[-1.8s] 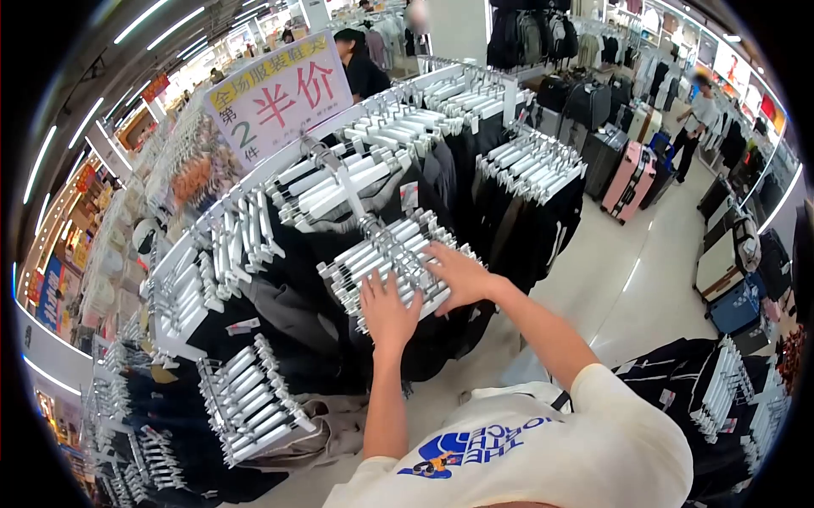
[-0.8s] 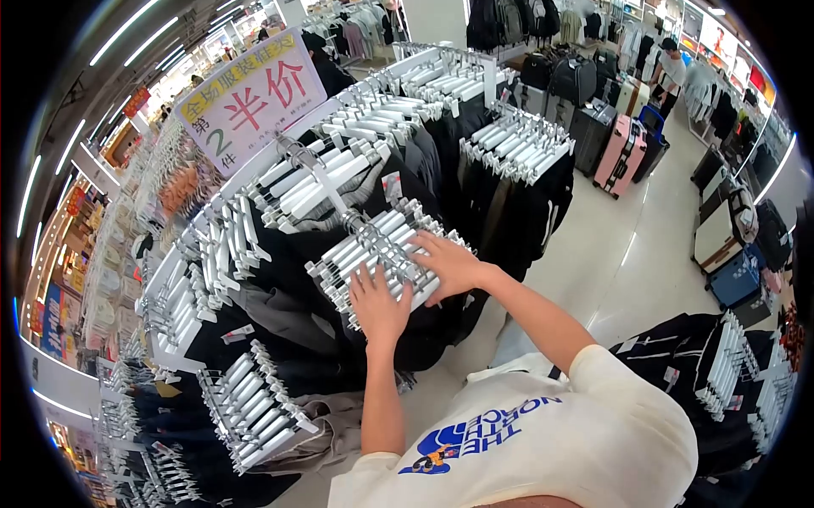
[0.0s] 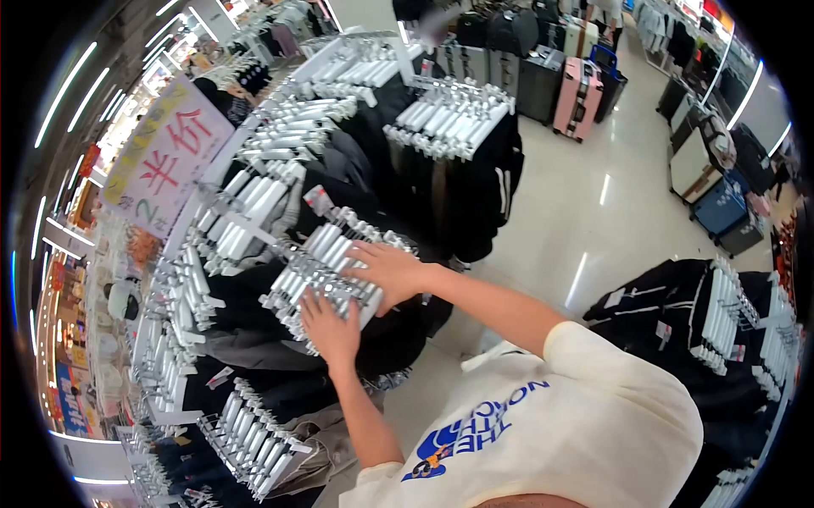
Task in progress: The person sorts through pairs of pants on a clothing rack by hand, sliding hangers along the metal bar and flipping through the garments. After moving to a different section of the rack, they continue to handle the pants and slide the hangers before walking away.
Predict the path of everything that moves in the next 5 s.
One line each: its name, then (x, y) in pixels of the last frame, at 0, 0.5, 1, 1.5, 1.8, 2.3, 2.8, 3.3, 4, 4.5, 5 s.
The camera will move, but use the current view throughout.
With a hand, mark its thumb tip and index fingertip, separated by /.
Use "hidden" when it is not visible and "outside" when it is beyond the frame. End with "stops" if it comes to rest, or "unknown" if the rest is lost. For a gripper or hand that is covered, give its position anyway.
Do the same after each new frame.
black drawstring pants on a white hanger: (490, 171) (490, 171) (490, 171) (490, 171) (490, 171) (495, 158) (496, 149) (500, 145) (501, 147) (508, 150) (514, 144)
left hand: (351, 302)/(314, 292) (347, 306)/(310, 299) (349, 320)/(326, 322) (473, 208)/(474, 191) (490, 144)/(486, 126) (480, 133)/(474, 119) (478, 131)/(474, 117) (482, 127)/(475, 118) (469, 128)/(453, 125) (466, 127)/(447, 125) (458, 128)/(450, 123)
right hand: (382, 311)/(344, 272) (386, 306)/(346, 273) (488, 165)/(481, 160) (497, 123)/(487, 108) (498, 126)/(488, 111) (497, 125)/(488, 110) (489, 118)/(481, 108) (491, 114)/(485, 110) (494, 115)/(489, 114) (502, 119)/(498, 119) (498, 110)/(489, 104)

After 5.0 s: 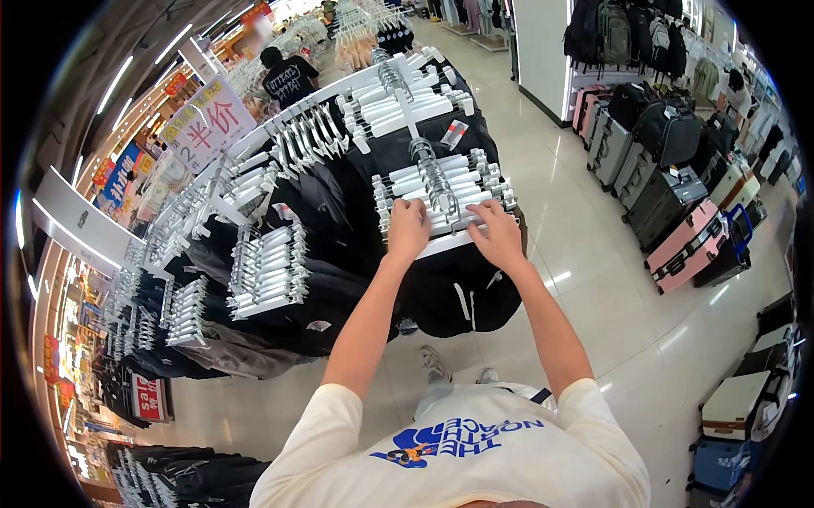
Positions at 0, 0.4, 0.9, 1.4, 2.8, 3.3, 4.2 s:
left hand: (428, 218)/(421, 209) (431, 221)/(428, 217) (435, 226)/(434, 219) (434, 222)/(425, 212) (435, 215)/(424, 215) (438, 219)/(422, 216) (422, 221)/(414, 210)
right hand: (471, 226)/(469, 213) (470, 227)/(467, 212) (474, 225)/(468, 212) (474, 224)/(469, 208) (464, 223)/(464, 217) (466, 221)/(465, 213) (472, 223)/(462, 191)

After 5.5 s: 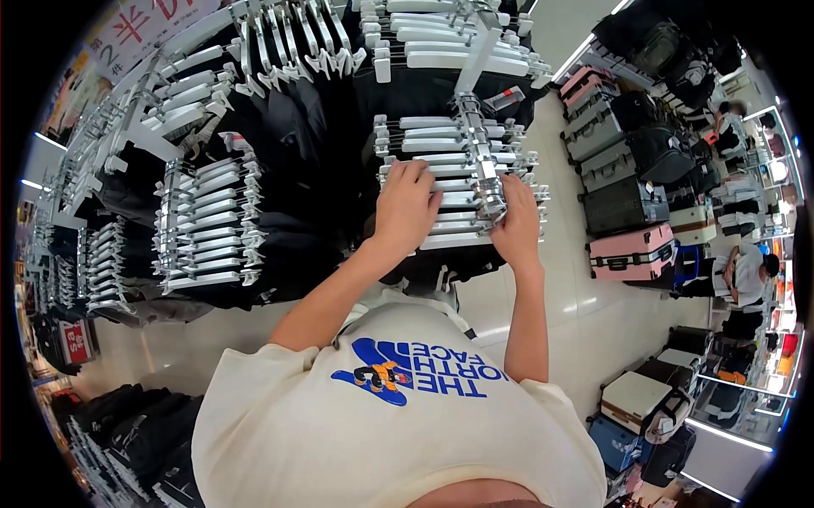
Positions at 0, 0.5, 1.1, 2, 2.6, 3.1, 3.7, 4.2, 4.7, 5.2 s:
left hand: (437, 194)/(430, 181) (438, 193)/(436, 164) (439, 189)/(438, 164) (437, 189)/(436, 168) (433, 183)/(430, 164) (436, 186)/(435, 162) (434, 185)/(427, 132) (435, 182)/(432, 141) (437, 145)/(428, 120) (437, 145)/(432, 134)
right hand: (506, 213)/(498, 180) (498, 198)/(491, 169) (495, 193)/(494, 171) (494, 203)/(494, 166) (480, 194)/(493, 149) (484, 187)/(494, 159) (501, 194)/(492, 150) (487, 179)/(491, 147) (483, 173)/(493, 138) (479, 168)/(488, 133)

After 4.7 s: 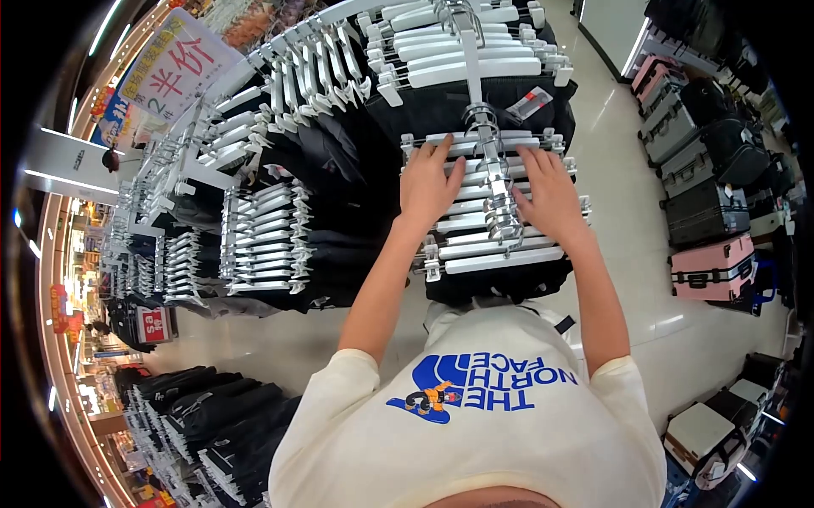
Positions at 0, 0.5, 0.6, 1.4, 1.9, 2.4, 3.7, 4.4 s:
left hand: (461, 162)/(450, 137) (460, 162)/(456, 151) (461, 163)/(456, 154) (462, 159)/(456, 138) (463, 158)/(450, 124) (461, 158)/(453, 134) (461, 162)/(452, 139) (460, 172)/(450, 149)

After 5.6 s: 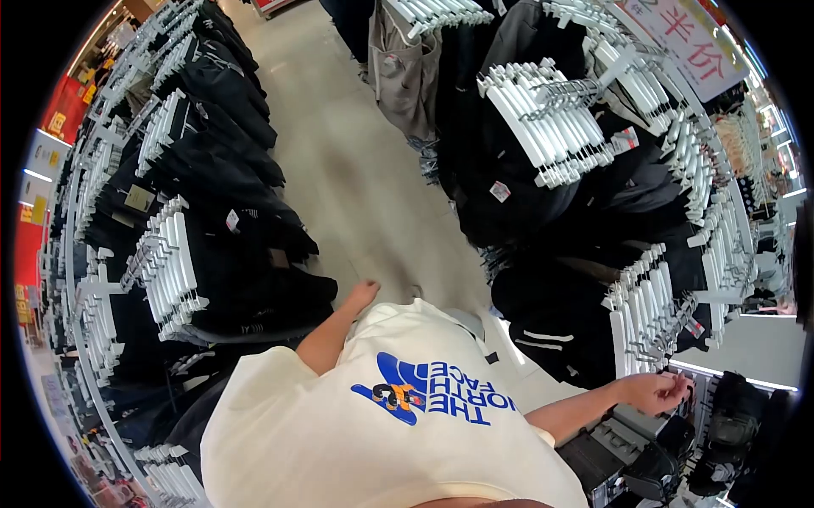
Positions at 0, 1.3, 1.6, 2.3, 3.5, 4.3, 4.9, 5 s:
left hand: (380, 283)/(377, 283) (330, 286)/(329, 285) (318, 242)/(315, 240) (317, 268)/(318, 273) (267, 193)/(267, 198) (259, 117)/(259, 122) (247, 90)/(247, 94) (248, 80)/(249, 84)
right hand: (677, 383)/(685, 377) (442, 110)/(434, 88) (434, 89)/(427, 63) (395, 19)/(400, 4) (370, 6)/outside outside outside outside

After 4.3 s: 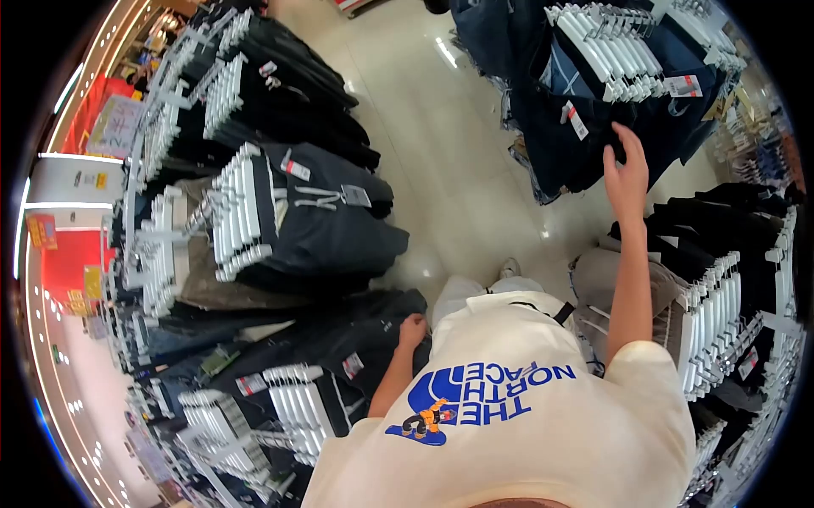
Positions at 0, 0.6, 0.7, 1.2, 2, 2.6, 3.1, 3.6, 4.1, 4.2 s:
dark blue jeans on a white hanger: (560, 104) (560, 104) (560, 104) (560, 104) (569, 82) (558, 73) (568, 65) (577, 56) (585, 45) (585, 45)
left hand: (424, 320)/(421, 315) (383, 240)/(383, 239) (381, 220)/(382, 220) (390, 215)/(391, 213) (571, 28)/(576, 18) (566, 28)/(578, 28) (572, 30)/(588, 29) (570, 29)/(589, 19) (579, 33)/(586, 29) (581, 33)/(586, 29)
right hand: (608, 146)/(610, 126) (593, 77)/(604, 57) (597, 77)/(605, 59) (607, 77)/(610, 56) (603, 80)/(611, 59) (581, 66)/(599, 58) (590, 69)/(601, 62) (597, 72)/(606, 61) (602, 62)/(621, 62) (606, 60)/(627, 64)

